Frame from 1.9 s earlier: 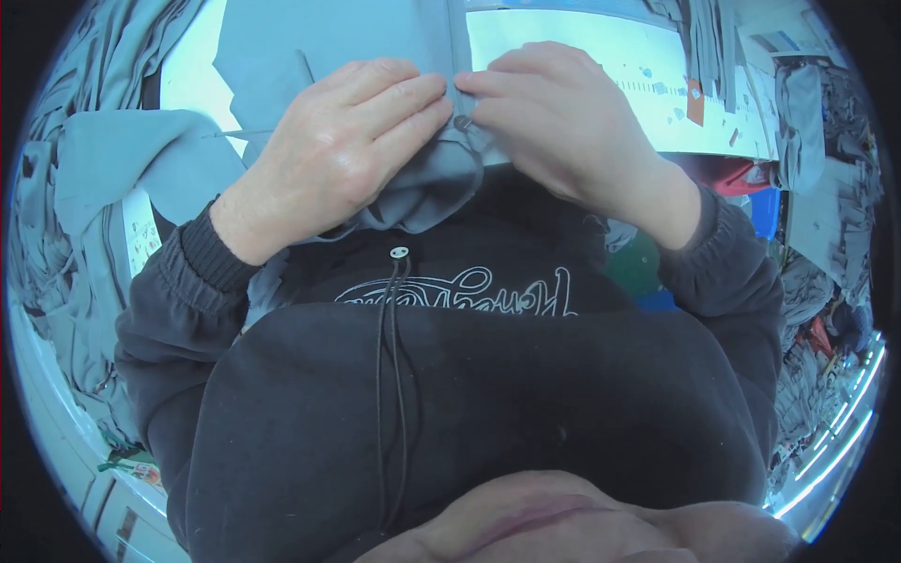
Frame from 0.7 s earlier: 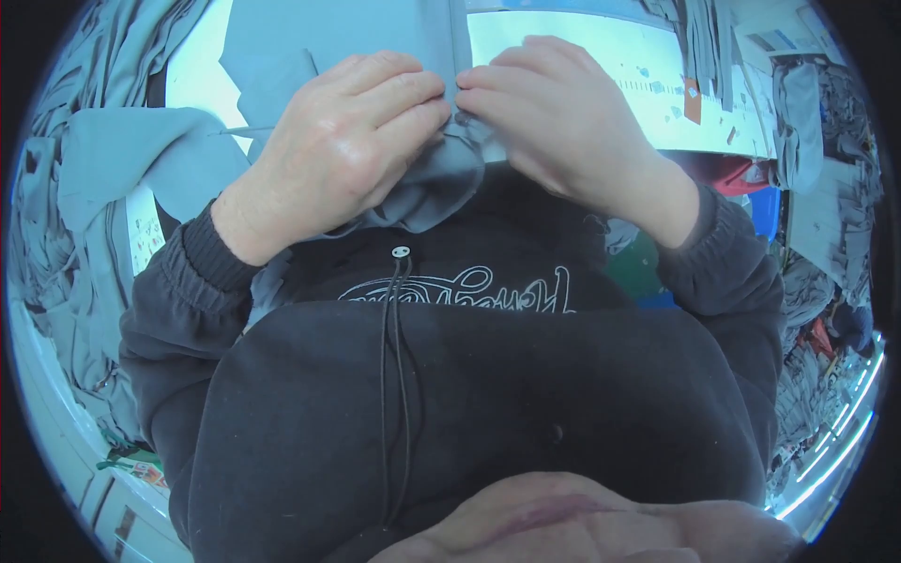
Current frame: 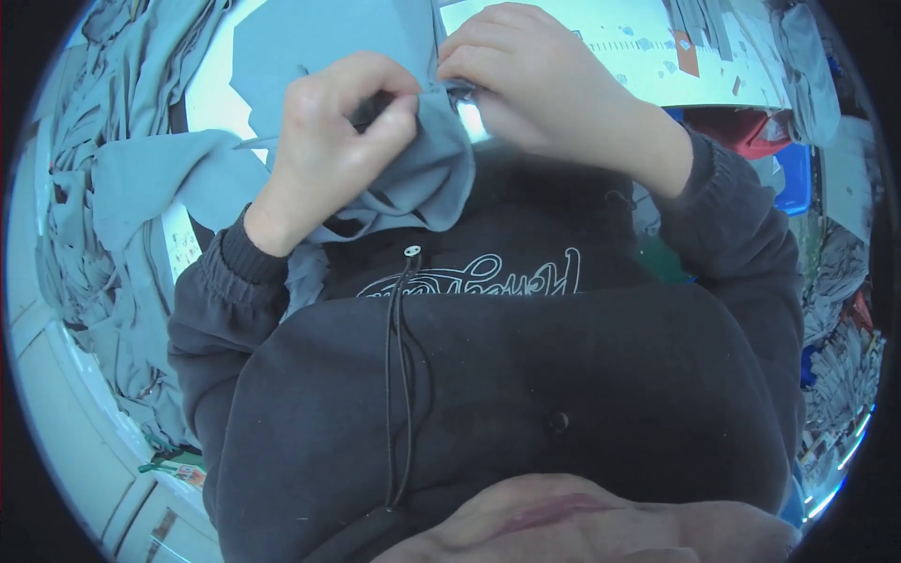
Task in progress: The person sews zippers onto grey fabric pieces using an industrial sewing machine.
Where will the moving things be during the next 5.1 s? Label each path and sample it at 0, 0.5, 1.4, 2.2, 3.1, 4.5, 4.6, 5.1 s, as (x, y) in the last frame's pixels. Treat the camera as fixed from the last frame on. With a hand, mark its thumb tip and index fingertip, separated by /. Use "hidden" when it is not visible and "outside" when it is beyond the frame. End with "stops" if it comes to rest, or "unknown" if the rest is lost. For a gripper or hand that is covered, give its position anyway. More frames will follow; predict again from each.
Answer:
grey fabric piece with zipper: (359, 45) (360, 42) (369, 93) (379, 76) (391, 81) (394, 81) (394, 84) (388, 95)
left hand: (398, 99)/(409, 111) (395, 85)/(408, 91) outside outside outside outside outside outside
right hand: (493, 73)/(459, 86) (461, 71)/(474, 88) (464, 82)/(490, 83) outside outside outside outside outside/(468, 4)

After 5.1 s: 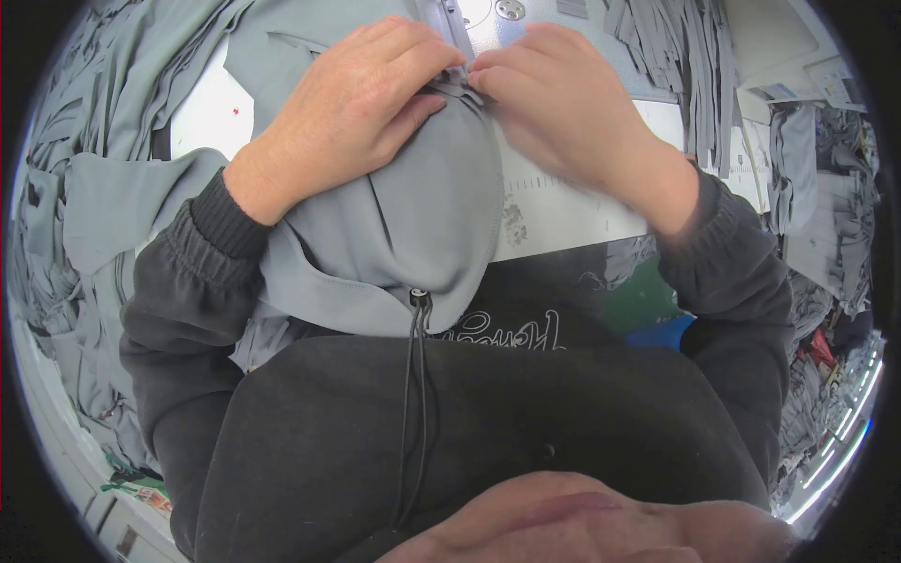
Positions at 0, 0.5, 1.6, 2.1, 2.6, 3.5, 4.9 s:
grey fabric piece with zipper: (401, 194) (398, 194) (398, 190) (400, 192) (401, 192) (375, 157) (365, 150)
left hand: (433, 85)/(451, 75) (429, 81)/(440, 82) (416, 71)/(422, 90) (425, 81)/(464, 72) (431, 84)/(456, 80) (429, 39)/(447, 28) (406, 33)/(424, 14)
right hand: (515, 85)/(495, 101) (520, 87)/(500, 100) (520, 85)/(488, 88) (531, 83)/(495, 94) (522, 87)/(500, 95) (485, 58)/(489, 48) (497, 21)/(531, 40)

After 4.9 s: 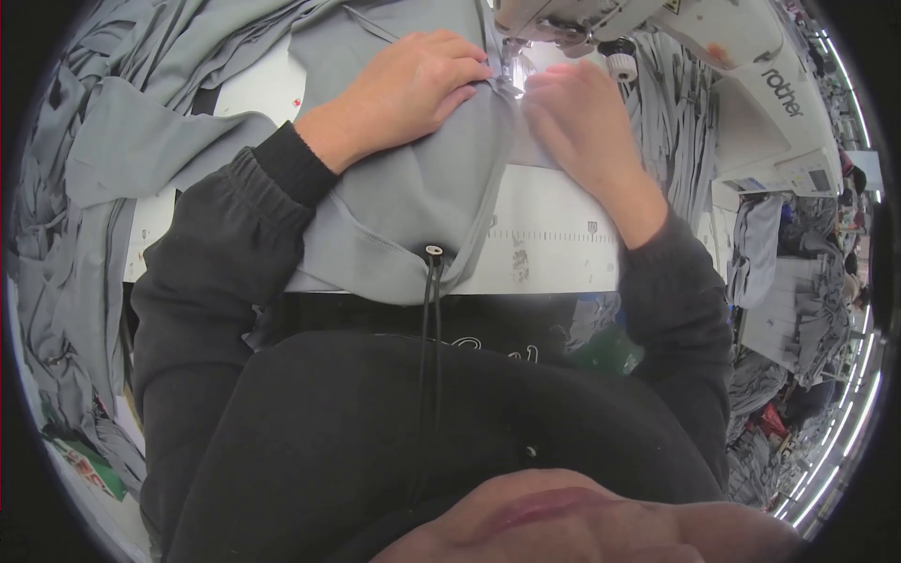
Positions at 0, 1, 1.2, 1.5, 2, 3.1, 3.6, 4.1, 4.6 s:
grey fabric piece with zipper: (408, 176) (352, 195) (403, 227) (422, 243) (419, 243) (441, 252) (440, 254) (441, 249) (447, 248)
left hand: (468, 87)/(487, 75) outside (439, 115)/(463, 89) (382, 106)/(414, 114) (464, 142)/(450, 147) (459, 146)/(442, 156) (471, 160)/(468, 176) (465, 170)/(467, 177) (498, 184)/(484, 181)
right hand: (546, 101)/(567, 122) (425, 145)/(458, 151) (452, 160)/(471, 154) (507, 310)/(504, 280) (492, 189)/(508, 189) (527, 182)/(506, 172) (500, 181)/(489, 184) (486, 167)/(478, 190) (495, 167)/(498, 195)

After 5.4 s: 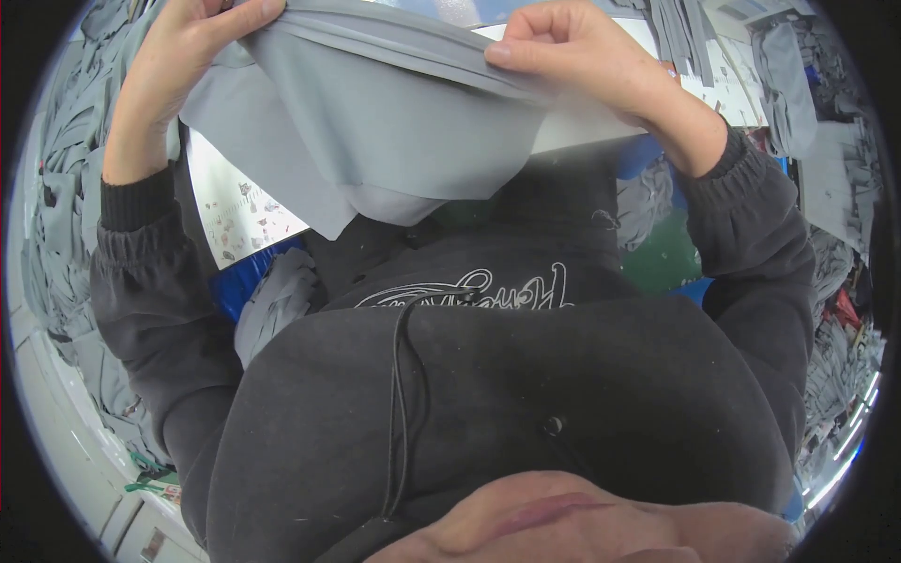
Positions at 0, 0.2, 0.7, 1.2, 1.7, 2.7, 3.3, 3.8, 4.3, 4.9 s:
grey fabric piece with zipper: (373, 120) (367, 114) (369, 119) (370, 113) (370, 115) (365, 118) (364, 120) (371, 118) (378, 118) (335, 135)
left hand: (344, 18)/(334, 26) (334, 21)/(325, 30) (308, 22)/(299, 36) (269, 6)/(263, 28) (259, 11)/(253, 35) (258, 58)/(251, 80) (255, 21)/(241, 50) (299, 12)/(281, 36) (361, 11)/(340, 30) outside
right hand: (482, 55)/(523, 71) (490, 58)/(516, 69) (494, 57)/(494, 81) (500, 61)/(520, 68) (503, 62)/(501, 90) (505, 41)/(491, 43) (498, 72)/(463, 56) (496, 54)/(506, 70) (502, 44)/(516, 57) (446, 187)/(441, 193)

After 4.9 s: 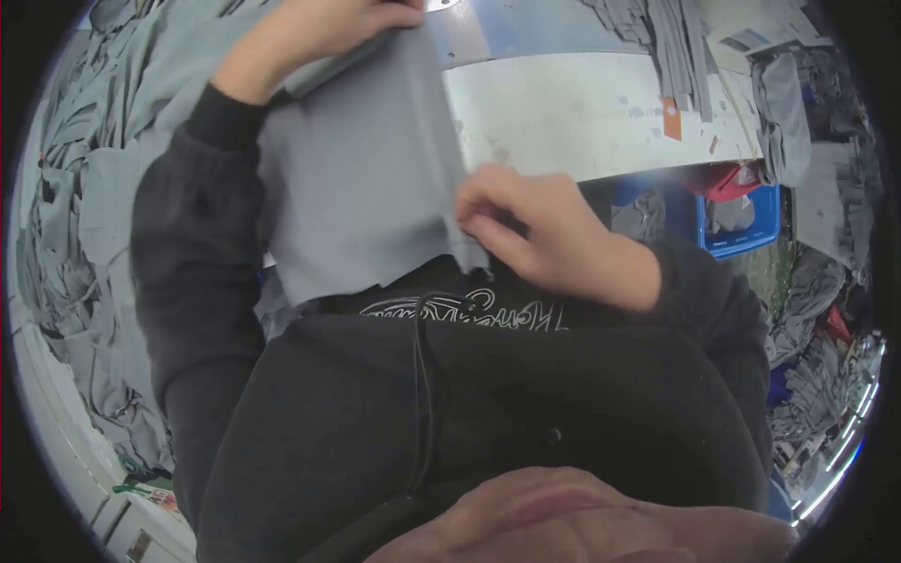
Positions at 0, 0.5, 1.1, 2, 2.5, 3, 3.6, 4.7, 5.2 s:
grey fabric piece with zipper: (366, 162) (383, 150) (379, 151) (375, 135) (380, 130) (387, 136) (386, 126) (370, 87) (361, 90)
left hand: (419, 10)/(402, 23) (433, 28)/(422, 35) (408, 7)/(389, 15) outside (405, 10)/(426, 6) (403, 26)/(422, 10) (404, 22)/(431, 2) (468, 148)/(465, 159) (468, 146)/(465, 159)
right hand: (466, 217)/(463, 223) (489, 101)/(472, 69) (482, 90)/(490, 72) (467, 37)/(461, 22) (473, 38)/(462, 21) (471, 37)/(468, 31) (477, 34)/(474, 27) (532, 138)/(501, 128) (501, 126)/(498, 140)

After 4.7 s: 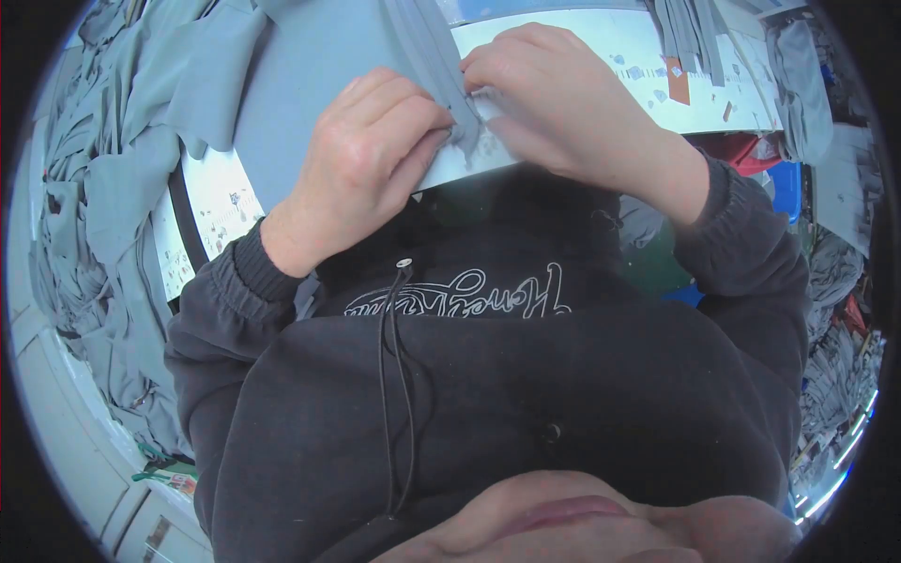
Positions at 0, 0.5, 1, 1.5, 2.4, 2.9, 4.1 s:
grey fabric piece with zipper: (331, 63) (323, 68) (329, 73) (324, 62) outside outside (290, 183)
left hand: (439, 117)/(438, 129) (438, 115)/(437, 129) (444, 125)/(434, 133) (417, 114)/(435, 100) outside outside (305, 57)/(323, 18)
right hand: (518, 102)/(481, 93) (482, 91)/(479, 106) (478, 92)/(487, 112) (471, 106)/(479, 109) outside outside (386, 189)/(388, 171)

